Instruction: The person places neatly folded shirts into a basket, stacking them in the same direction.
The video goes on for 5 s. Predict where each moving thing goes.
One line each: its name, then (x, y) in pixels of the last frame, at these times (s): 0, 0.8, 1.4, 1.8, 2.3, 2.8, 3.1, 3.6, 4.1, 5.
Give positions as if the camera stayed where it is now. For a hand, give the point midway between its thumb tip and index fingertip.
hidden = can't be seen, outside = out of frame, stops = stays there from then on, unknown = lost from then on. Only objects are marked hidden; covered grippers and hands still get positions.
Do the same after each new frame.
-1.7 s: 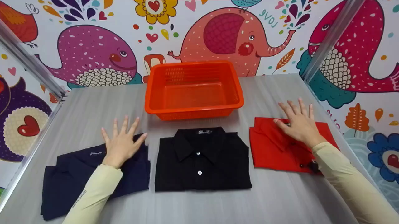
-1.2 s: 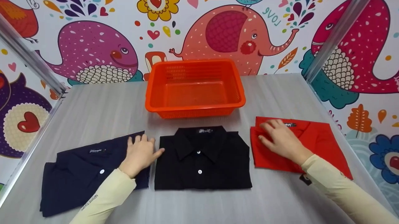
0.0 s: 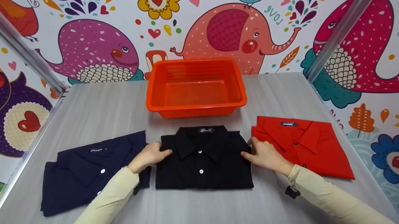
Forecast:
black folded shirt: (204, 160) (207, 161) (210, 161) (212, 160) (213, 152) (212, 143) (212, 136) (210, 124) (208, 113) (204, 82)
left hand: (166, 152) (169, 148) (173, 154) (173, 151) (172, 143) (171, 139) (170, 136) (168, 125) (166, 114) (162, 84)
right hand: (245, 154) (242, 157) (241, 153) (243, 147) (246, 141) (249, 133) (250, 127) (249, 115) (247, 105) (243, 78)

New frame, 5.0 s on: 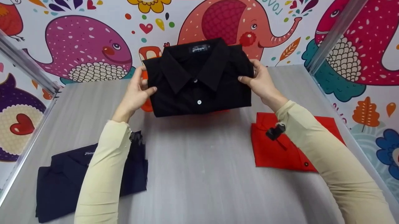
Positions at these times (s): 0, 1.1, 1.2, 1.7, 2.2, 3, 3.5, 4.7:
black folded shirt: (199, 80) (191, 68) (191, 70) (190, 81) (192, 89) stops
left hand: (155, 83) (150, 69) (150, 71) (150, 80) (148, 87) (138, 100) (136, 121) (201, 144)
right hand: (240, 74) (230, 61) (230, 64) (226, 74) (230, 79) (251, 93) (268, 105) (292, 136)

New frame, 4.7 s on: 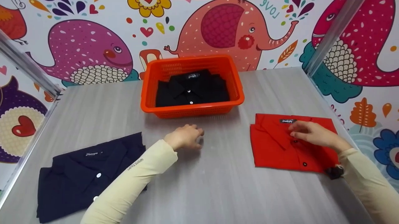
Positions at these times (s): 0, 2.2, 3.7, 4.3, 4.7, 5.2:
red folded shirt: (298, 144) (286, 144) (257, 149) (244, 149) (234, 148) (224, 142)
left hand: (201, 145) (247, 145) (224, 145) (212, 145) (202, 144) (193, 141)
right hand: (290, 136) (312, 142) (282, 143) (270, 144) (263, 142) (258, 137)

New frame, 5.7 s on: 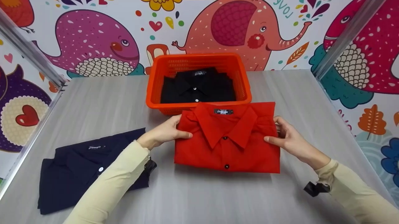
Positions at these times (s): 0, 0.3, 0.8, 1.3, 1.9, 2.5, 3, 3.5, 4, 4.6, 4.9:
red folded shirt: (227, 138) (226, 138) (226, 132) (224, 116) (216, 94) (203, 70) (197, 66) (197, 73) (197, 86) stops
left hand: (194, 132) (193, 133) (191, 127) (188, 114) (180, 94) (170, 69) (167, 65) (165, 72) (157, 78) (146, 84) (142, 90)
right hand: (265, 136) (265, 136) (266, 129) (263, 114) (253, 91) (239, 63) (230, 57) (229, 63) (236, 74) (244, 84) (256, 87)

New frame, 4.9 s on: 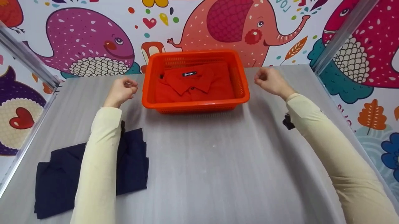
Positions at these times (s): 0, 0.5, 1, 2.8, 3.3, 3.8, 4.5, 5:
navy folded shirt: (92, 172) (92, 172) (92, 172) (92, 172) (93, 172) (95, 173) (134, 166) (145, 164)
left hand: (137, 90) (138, 104) (145, 116) (58, 153) unknown
right hand: (254, 84) (261, 99) (253, 117) (225, 146) (223, 147) (220, 148) (193, 152) (189, 151)

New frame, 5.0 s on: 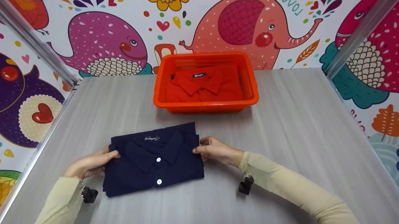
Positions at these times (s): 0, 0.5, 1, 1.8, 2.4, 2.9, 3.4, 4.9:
navy folded shirt: (155, 160) (162, 163) (178, 162) (205, 151) (209, 138) (209, 125) (210, 108) hidden
left hand: (118, 155) (125, 155) (142, 156) (165, 146) (167, 134) (167, 121) (169, 103) unknown
right hand: (197, 150) (193, 153) (209, 149) (241, 142) (248, 132) (248, 118) (251, 100) unknown

